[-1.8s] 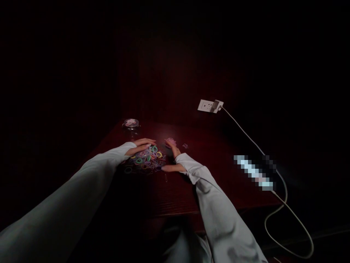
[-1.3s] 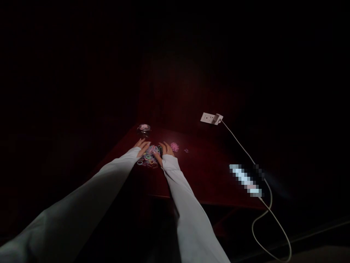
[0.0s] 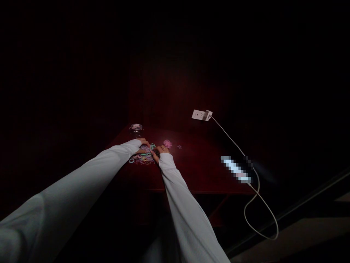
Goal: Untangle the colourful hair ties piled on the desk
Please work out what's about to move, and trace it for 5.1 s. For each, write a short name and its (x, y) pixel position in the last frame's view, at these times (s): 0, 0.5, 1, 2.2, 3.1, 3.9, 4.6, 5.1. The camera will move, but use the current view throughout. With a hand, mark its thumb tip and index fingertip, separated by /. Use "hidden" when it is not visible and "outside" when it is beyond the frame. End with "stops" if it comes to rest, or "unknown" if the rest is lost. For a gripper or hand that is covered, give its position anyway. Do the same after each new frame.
left hand: (147, 151)/(149, 149) (147, 145)/(148, 142) (148, 144)/(150, 143) (144, 151)/(149, 145) (143, 136)/(142, 141) (144, 136)/(142, 141) (148, 140)/(147, 143) (148, 142)/(147, 146)
right hand: (151, 152)/(152, 150) (150, 148)/(149, 147) (153, 144)/(152, 147) (148, 153)/(148, 149) (152, 144)/(152, 144) (145, 147)/(142, 144) unknown

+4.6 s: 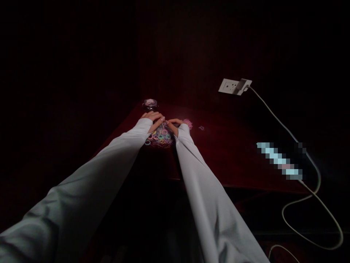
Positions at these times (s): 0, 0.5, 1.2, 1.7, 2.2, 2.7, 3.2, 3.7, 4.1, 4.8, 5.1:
left hand: (164, 119)/(163, 123) (164, 120)/(164, 126) (164, 122)/(162, 126) (165, 124)/(164, 126) (164, 124)/(164, 126) (164, 124)/(163, 126) (163, 121)/(161, 124) (164, 123)/(162, 126) (162, 120)/(160, 124) (156, 113)/(158, 117) (168, 131)/(168, 123)

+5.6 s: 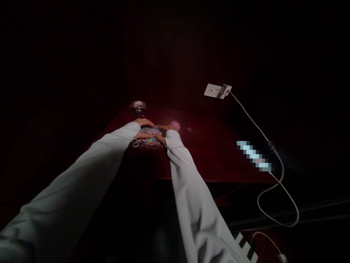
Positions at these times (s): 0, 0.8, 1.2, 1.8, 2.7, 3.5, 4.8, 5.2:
left hand: (153, 134)/(155, 128) (150, 127)/(150, 124) (149, 126)/(150, 123) (149, 126)/(152, 126) (150, 124)/(151, 125) (150, 126)/(153, 125) (152, 125)/(155, 124) (162, 132)/(162, 130)
right hand: (155, 133)/(156, 127) (159, 127)/(162, 127) (159, 127)/(162, 127) (154, 133)/(155, 127) (153, 129)/(155, 128) (147, 140)/(148, 141) (169, 134)/(165, 130) (167, 134)/(165, 132)

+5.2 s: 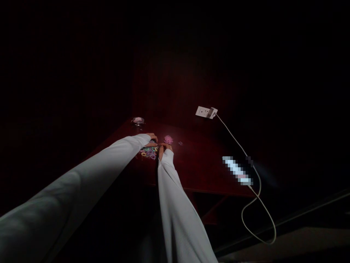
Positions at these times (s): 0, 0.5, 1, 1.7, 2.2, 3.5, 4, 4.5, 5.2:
left hand: (157, 144)/(157, 143) (146, 139)/(148, 138) (144, 142)/(147, 141) (145, 145)/(148, 143) (144, 141)/(147, 140) (145, 141)/(149, 141) (147, 141)/(149, 141) (146, 141)/(147, 140) (146, 140)/(145, 141)
right hand: (161, 146)/(159, 144) (156, 146)/(155, 144) (150, 149)/(150, 144) (151, 143)/(152, 143) (153, 146)/(151, 141) (155, 147)/(151, 145) (153, 145)/(150, 143) (145, 146)/(146, 144) (148, 144)/(148, 145)

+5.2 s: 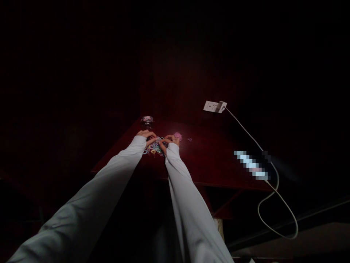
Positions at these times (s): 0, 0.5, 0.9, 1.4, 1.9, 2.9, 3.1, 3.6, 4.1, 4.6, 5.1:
small purple hair tie: hidden hidden hidden hidden hidden hidden (162, 140) (185, 137) (193, 138) stops
right hand: (158, 142)/(159, 143) (161, 140)/(160, 141) (163, 139)/(160, 141) (161, 140)/(160, 141) (161, 141)/(160, 142) (162, 141)/(160, 143) (162, 141)/(160, 142) (183, 138)/(182, 140) (194, 138)/(194, 140) (180, 140)/(179, 140) (161, 144)/(160, 143)

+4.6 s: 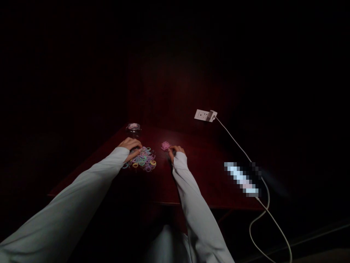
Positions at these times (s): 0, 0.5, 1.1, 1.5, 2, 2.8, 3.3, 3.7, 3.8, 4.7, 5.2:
left hand: (140, 149)/(142, 149) (141, 155)/(142, 154) (139, 149)/(141, 149) (140, 151)/(142, 151) (142, 159)/(145, 156) (139, 150)/(142, 148) (139, 152)/(141, 154) (143, 152)/(144, 150) (143, 155)/(146, 151) (142, 151)/(142, 154) (143, 154)/(142, 153)
right hand: (168, 150)/(167, 150) (146, 156)/(144, 154) unknown

